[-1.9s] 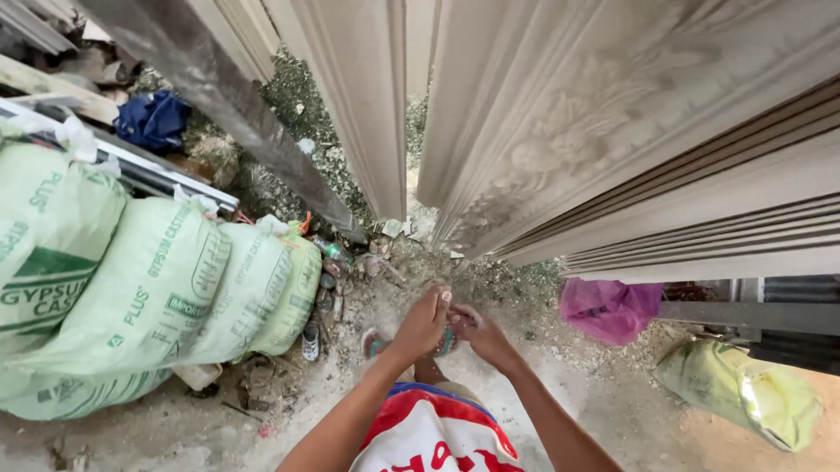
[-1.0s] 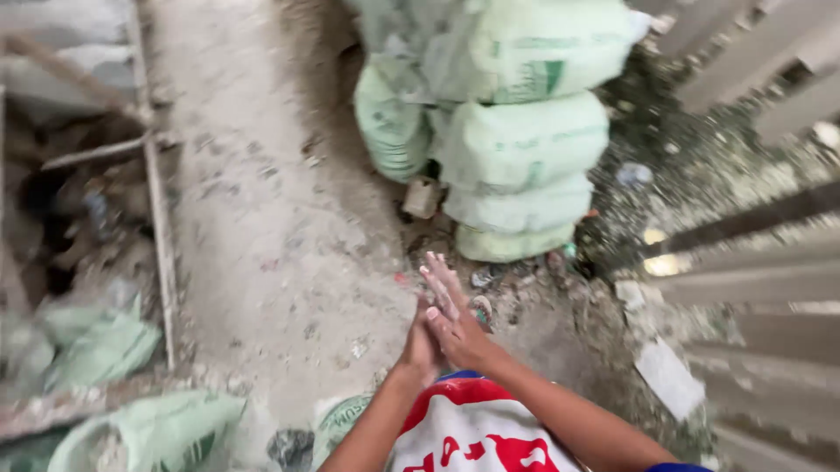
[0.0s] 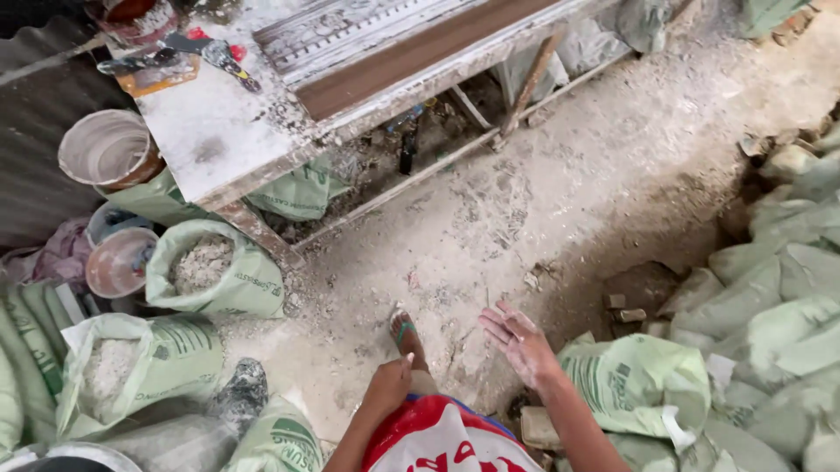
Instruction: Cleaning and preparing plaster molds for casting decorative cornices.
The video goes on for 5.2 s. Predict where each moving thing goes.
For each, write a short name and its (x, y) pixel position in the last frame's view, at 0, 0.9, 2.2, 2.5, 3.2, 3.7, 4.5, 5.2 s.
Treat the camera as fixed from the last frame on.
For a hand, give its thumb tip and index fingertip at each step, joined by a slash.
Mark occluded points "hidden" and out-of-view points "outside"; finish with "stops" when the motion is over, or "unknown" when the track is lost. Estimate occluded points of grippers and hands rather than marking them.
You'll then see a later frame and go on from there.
ornate white-gray cornice mold: (367, 24) (367, 24) outside outside outside outside outside outside
left hand: (410, 359)/(409, 374) (370, 83)/(358, 84) unknown
right hand: (509, 315)/(498, 305) (497, 49)/(486, 62) (465, 8)/(466, 28) outside outside outside outside outside

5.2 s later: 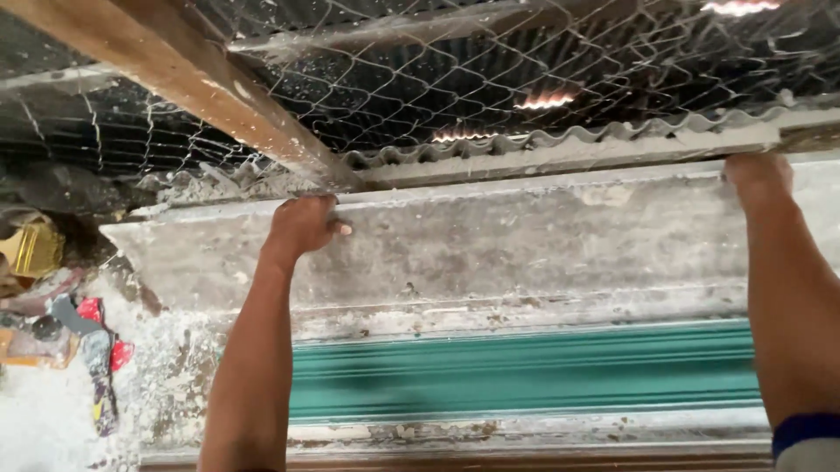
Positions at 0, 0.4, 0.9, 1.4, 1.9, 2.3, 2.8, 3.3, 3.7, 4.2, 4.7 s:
ornate white-gray cornice mold: (512, 243) (498, 245) (532, 249) (563, 248) (568, 230) (531, 222) (565, 210) stops
teal cornice mold: (538, 371) (538, 371) (538, 371) (538, 371) (538, 371) (538, 371) (538, 371) (485, 384) (564, 388) (543, 375) (589, 385)
left hand: (349, 230)/(330, 213) (349, 228)/(324, 199) (363, 238)/(337, 206) (399, 324)/(394, 280) (406, 308)/(409, 275) (399, 303)/(394, 270) (303, 425)/(292, 404) outside/(175, 454) (214, 430)/(220, 430) (192, 420)/(213, 423) (234, 418)/(231, 397)

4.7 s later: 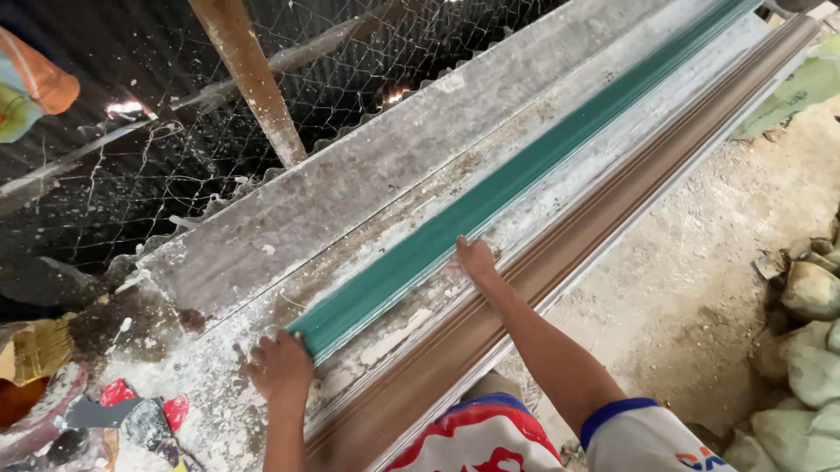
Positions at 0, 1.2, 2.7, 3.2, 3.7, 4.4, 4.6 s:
teal cornice mold: (505, 187) (458, 185) (479, 173) (493, 177) (499, 161) (524, 167) (510, 171)
left hand: (303, 331)/(288, 335) (386, 227)/(368, 213) (450, 172)/(428, 166) (448, 192)/(448, 189) (456, 188)/(450, 182) (433, 227)/(436, 211) (414, 227)/(414, 213)
right hand: (458, 234)/(456, 247) (548, 91)/(567, 105) (586, 73)/(575, 86) (600, 83)/(592, 102) (601, 77)/(588, 92) (626, 69)/(623, 80) (614, 76)/(614, 79)

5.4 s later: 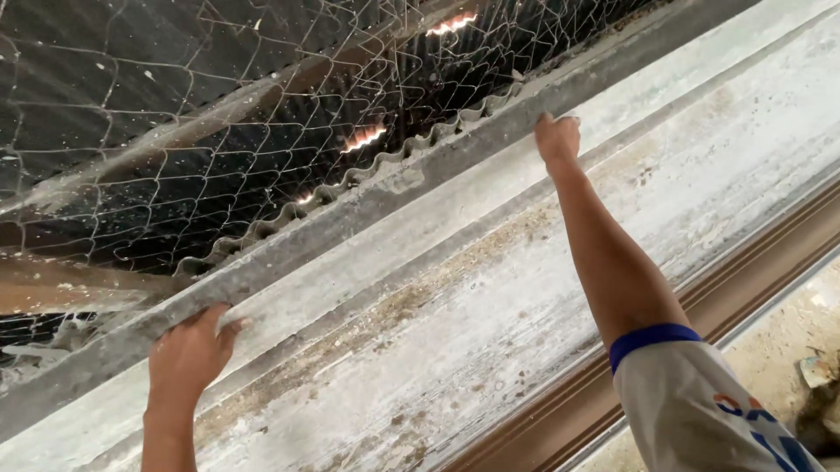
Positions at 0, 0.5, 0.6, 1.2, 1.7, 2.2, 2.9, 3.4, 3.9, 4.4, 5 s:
teal cornice mold: (407, 229) (388, 236) (388, 238) (329, 271) (253, 320) stops
brown cornice mold: (630, 347) (630, 347) (630, 347) (630, 347) (630, 347) (630, 347) outside outside outside outside outside
left hand: (241, 325)/(223, 306) (253, 301)/(231, 280) (251, 300)/(230, 278) (253, 366)/(239, 346) outside outside outside outside outside outside outside
right hand: (545, 116)/(563, 121) (508, 149)/(538, 125) (508, 156)/(531, 128) (487, 222)/(493, 195) (419, 437)/(407, 424) outside outside outside outside outside/(436, 469) (438, 459)/(453, 439)

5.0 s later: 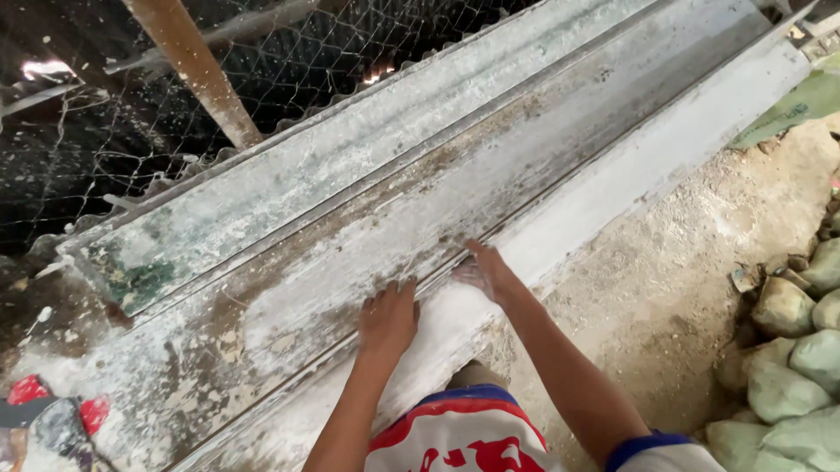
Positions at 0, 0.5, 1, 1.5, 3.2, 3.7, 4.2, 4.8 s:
brown cornice mold: (499, 236) (599, 205) (510, 134) (432, 105) (345, 122) (96, 267) stops
right hand: (468, 237)/(474, 243) (688, 130)/(675, 145) (603, 74)/(616, 80) (543, 29)/(546, 18) unknown

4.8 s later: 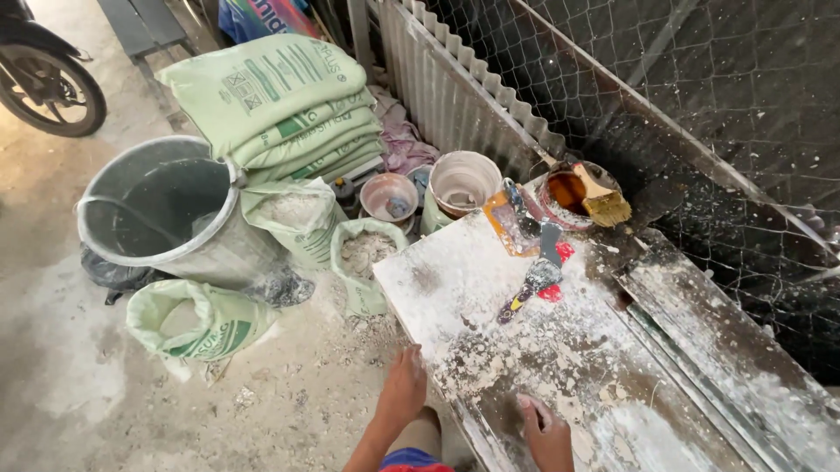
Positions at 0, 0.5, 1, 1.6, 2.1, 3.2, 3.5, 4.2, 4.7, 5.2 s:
orange plastic scraper: (509, 226) (509, 226) (502, 224) (494, 236) (449, 238) (390, 195) (370, 231) (413, 199) (406, 204) (463, 239)
putty knife with black and yellow handle: (528, 290) (528, 290) (524, 288) (526, 264) (515, 260) (503, 247) (499, 235) stops
left hand: (420, 368)/(417, 347) (434, 264)/(433, 250) (481, 207)/(486, 194) (480, 208)/(480, 204) (441, 212)/(444, 215) (369, 203)/(375, 193) (348, 238)/(356, 233) (391, 210)/(396, 204) (395, 204)/(391, 205) (460, 237)/(469, 232)
right hand: (525, 401)/(522, 395) (507, 327)/(516, 317) (494, 320)/(502, 307) (525, 298)/(538, 275) (512, 295)/(526, 269) (507, 267)/(522, 257) (502, 232)/(514, 219) (510, 214)/(523, 204) (519, 269)/(529, 264) (517, 437)/(536, 436)

